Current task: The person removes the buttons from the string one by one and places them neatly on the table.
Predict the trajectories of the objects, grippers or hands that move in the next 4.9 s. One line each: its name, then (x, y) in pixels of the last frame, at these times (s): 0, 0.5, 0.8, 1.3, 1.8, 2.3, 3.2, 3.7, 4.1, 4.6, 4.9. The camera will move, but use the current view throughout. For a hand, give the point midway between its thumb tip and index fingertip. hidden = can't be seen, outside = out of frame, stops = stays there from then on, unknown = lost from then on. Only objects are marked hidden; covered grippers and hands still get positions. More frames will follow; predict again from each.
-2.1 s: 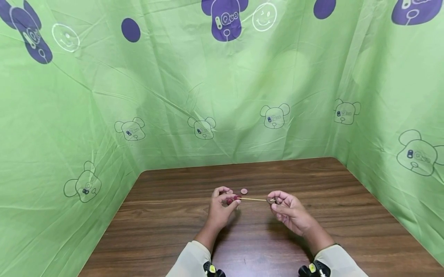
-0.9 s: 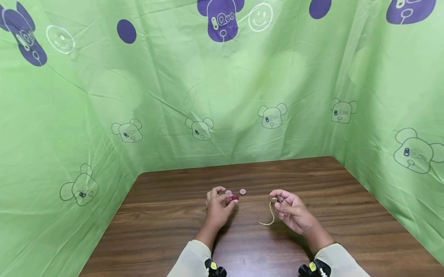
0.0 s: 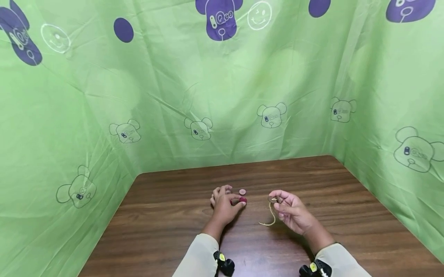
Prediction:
yellow string: (273, 215) (274, 216) (274, 216) (274, 216) (273, 215) (273, 216) (272, 216) (271, 218) (267, 219) stops
grey-brown button: (273, 199) (272, 199) (272, 200) (271, 199) (271, 200) (269, 201) (267, 202) (266, 204) (262, 205) stops
left hand: (243, 203) (243, 204) (243, 204) (243, 204) (243, 202) (248, 197) (259, 206) (261, 207) (262, 210) stops
right hand: (272, 204) (272, 203) (272, 203) (272, 204) (272, 205) (271, 205) (269, 206) (268, 208) (265, 210) stops

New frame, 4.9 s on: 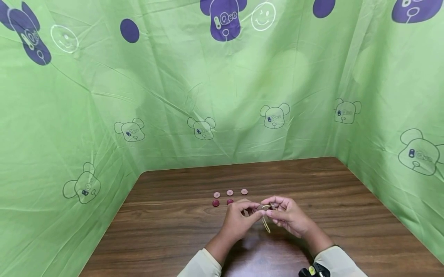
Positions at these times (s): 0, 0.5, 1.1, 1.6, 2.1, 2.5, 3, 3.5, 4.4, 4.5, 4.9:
yellow string: (266, 220) (258, 218) (256, 213) (254, 202) (251, 203) (250, 202) (262, 205) (268, 214) stops
grey-brown button: (263, 208) (259, 205) (254, 204) (243, 201) (233, 202) (226, 202) (221, 205) (217, 208) (214, 212) stops
left hand: (263, 212) (260, 210) (255, 209) (244, 206) (234, 206) (228, 206) (221, 208) (218, 212) (214, 215) stops
right hand: (265, 211) (266, 207) (270, 207) (269, 208) (269, 208) (272, 207) (276, 204) (276, 203) (275, 206) stops

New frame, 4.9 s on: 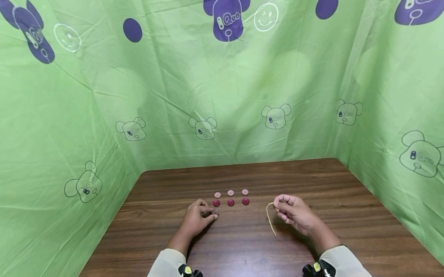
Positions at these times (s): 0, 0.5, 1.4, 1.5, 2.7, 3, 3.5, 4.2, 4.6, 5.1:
grey-brown button: hidden hidden (276, 203) (276, 203) (272, 203) (270, 204) (270, 205) stops
left hand: (214, 216) (214, 216) (214, 217) (214, 217) (214, 206) (221, 207) (236, 207) (252, 209) (258, 210) (262, 211)

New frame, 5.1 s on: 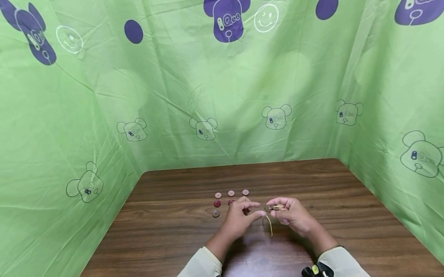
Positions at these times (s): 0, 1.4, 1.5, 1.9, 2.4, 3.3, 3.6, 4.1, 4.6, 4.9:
yellow string: (268, 219) (268, 220) (268, 220) (258, 218) (256, 216) (251, 206) (253, 206) (253, 205) stops
grey-brown button: (268, 208) (265, 211) (263, 211) (258, 207) (254, 207) (246, 205) (241, 205) (233, 205) (225, 203) (221, 202)
left hand: (262, 211) (265, 215) (264, 214) (259, 211) (255, 211) (246, 208) (241, 209) (234, 208) (225, 206) (222, 206)

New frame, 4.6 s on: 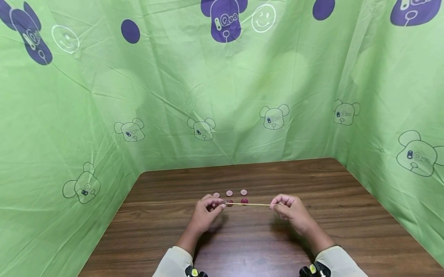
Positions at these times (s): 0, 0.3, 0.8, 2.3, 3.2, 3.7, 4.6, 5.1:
yellow string: (250, 204) (249, 203) (249, 203) (269, 215) stops
grey-brown button: (223, 203) (220, 202) (218, 202) (228, 210) (230, 211) (230, 212) hidden hidden
left hand: (223, 206) (220, 206) (219, 207) (227, 212) (228, 214) (228, 212) (235, 208) (235, 207)

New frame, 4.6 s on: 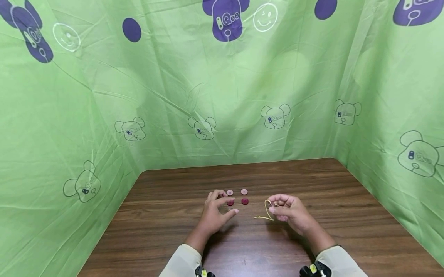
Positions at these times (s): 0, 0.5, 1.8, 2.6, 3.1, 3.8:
grey-brown button: (272, 204) (272, 203) (267, 202) (265, 205) (264, 208) (262, 209)
left hand: (236, 208) (235, 207) (257, 207) (261, 208) (263, 211) (264, 212)

